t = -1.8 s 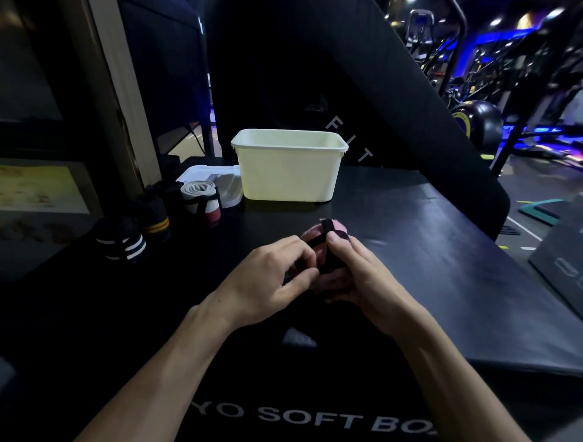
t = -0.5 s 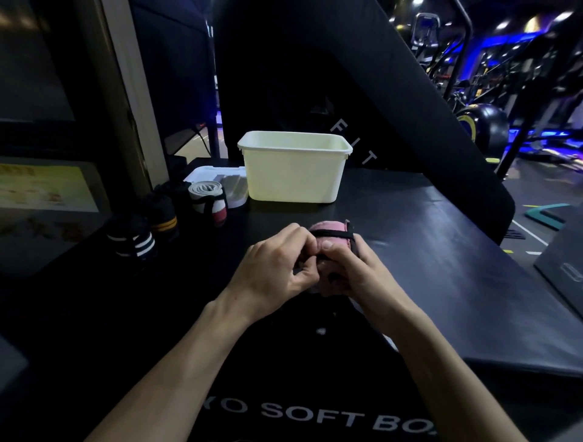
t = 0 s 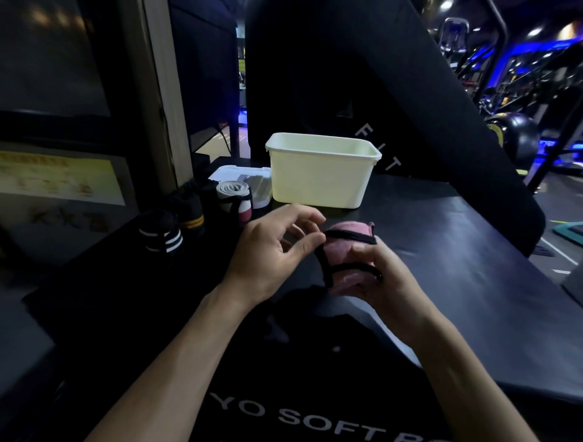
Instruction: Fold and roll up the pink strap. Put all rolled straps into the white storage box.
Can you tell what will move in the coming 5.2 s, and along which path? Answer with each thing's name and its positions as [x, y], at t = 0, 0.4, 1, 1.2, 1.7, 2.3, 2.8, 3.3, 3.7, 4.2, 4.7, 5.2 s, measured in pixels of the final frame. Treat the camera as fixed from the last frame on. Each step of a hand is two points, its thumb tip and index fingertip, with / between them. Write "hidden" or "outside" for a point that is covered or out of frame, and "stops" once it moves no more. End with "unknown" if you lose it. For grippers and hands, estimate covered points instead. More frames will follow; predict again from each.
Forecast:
pink rolled strap: [349, 257] [342, 262] [307, 212] [289, 205] [275, 198] [279, 201] [266, 90] [310, 137] [298, 195] [300, 206] [301, 183] [301, 183]
white and red rolled strap: [234, 202] [234, 202] [234, 202] [234, 202] [234, 202] [234, 202] [234, 202] [234, 202] [234, 202] [236, 201] [247, 162] [327, 160]
white storage box: [322, 171] [322, 171] [322, 171] [322, 171] [322, 171] [323, 163] [353, 200] stops
left hand: [323, 235]/[321, 225] [317, 251]/[314, 249] [282, 218]/[285, 200] [262, 222]/[270, 201] [264, 208]/[262, 190] [293, 208]/[280, 186] [287, 88]/[274, 84] [330, 136]/[317, 117] [237, 167]/[243, 150] [241, 197]/[244, 173] [251, 162]/[254, 136] [308, 117]/[310, 100]
right hand: [346, 251]/[331, 235] [340, 245]/[330, 239] [305, 224]/[317, 196] [287, 217]/[295, 191] [283, 214]/[281, 193] [341, 161]/[333, 165] [375, 202]/[372, 214] [318, 134]/[321, 156] [307, 191]/[306, 197] [311, 195]/[314, 210] [320, 143]/[319, 148] [344, 138]/[343, 150]

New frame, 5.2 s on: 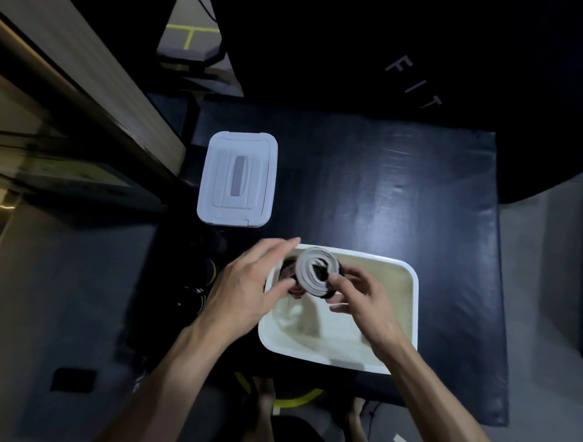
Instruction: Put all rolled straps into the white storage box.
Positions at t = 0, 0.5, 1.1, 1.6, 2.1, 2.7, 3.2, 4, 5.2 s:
white and red rolled strap: [317, 272] [330, 282] stops
plain black rolled strap: [213, 242] [213, 242] [221, 233] [361, 284] stops
black rolled strap with orange stripes: [200, 272] [200, 272] [200, 272] [200, 272] [200, 272] [203, 270] [255, 288] [286, 315] [288, 314]
black rolled strap with white stripes: [190, 301] [190, 301] [190, 301] [190, 301] [190, 301] [190, 301] [190, 301] [190, 301] [323, 319]
left hand: [293, 282]/[298, 237] [208, 263]/[203, 243] [220, 247]/[221, 217] [345, 298]/[347, 263] [283, 300]/[296, 293] [210, 280]/[205, 252] [270, 307]/[256, 259] [195, 316]/[199, 282] [268, 299]/[267, 283]
right hand: [332, 275]/[333, 268] [339, 296]/[333, 291] [334, 297]/[341, 279] [347, 303]/[366, 269] [366, 306]/[375, 277] [318, 297]/[326, 264] [255, 312]/[263, 260] [290, 333]/[285, 290] [320, 340]/[323, 311]

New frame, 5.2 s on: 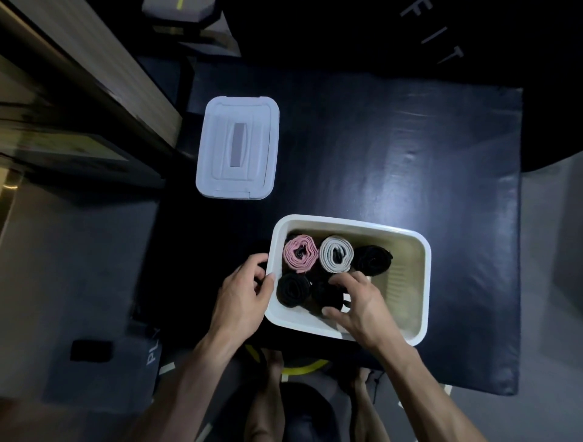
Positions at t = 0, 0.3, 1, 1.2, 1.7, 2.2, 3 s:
white storage box: [348, 279] [348, 279] [348, 279] [348, 279] [348, 279] [348, 279] [331, 239]
pale box lid with grey handle: [238, 147] [238, 147] [245, 148] [242, 137] [342, 242] [345, 286] [331, 232]
left hand: [271, 273]/[270, 256] [252, 242]/[258, 238] [219, 187]/[211, 192] [212, 171]/[212, 168] [258, 201]/[263, 186] [278, 262]/[266, 231] [259, 223]/[257, 220]
right hand: [326, 314]/[329, 285] [329, 290]/[329, 274] [320, 253]/[318, 245] [325, 247]/[322, 240] [488, 218]/[436, 223] [424, 295]/[432, 292] [407, 243]/[413, 250]

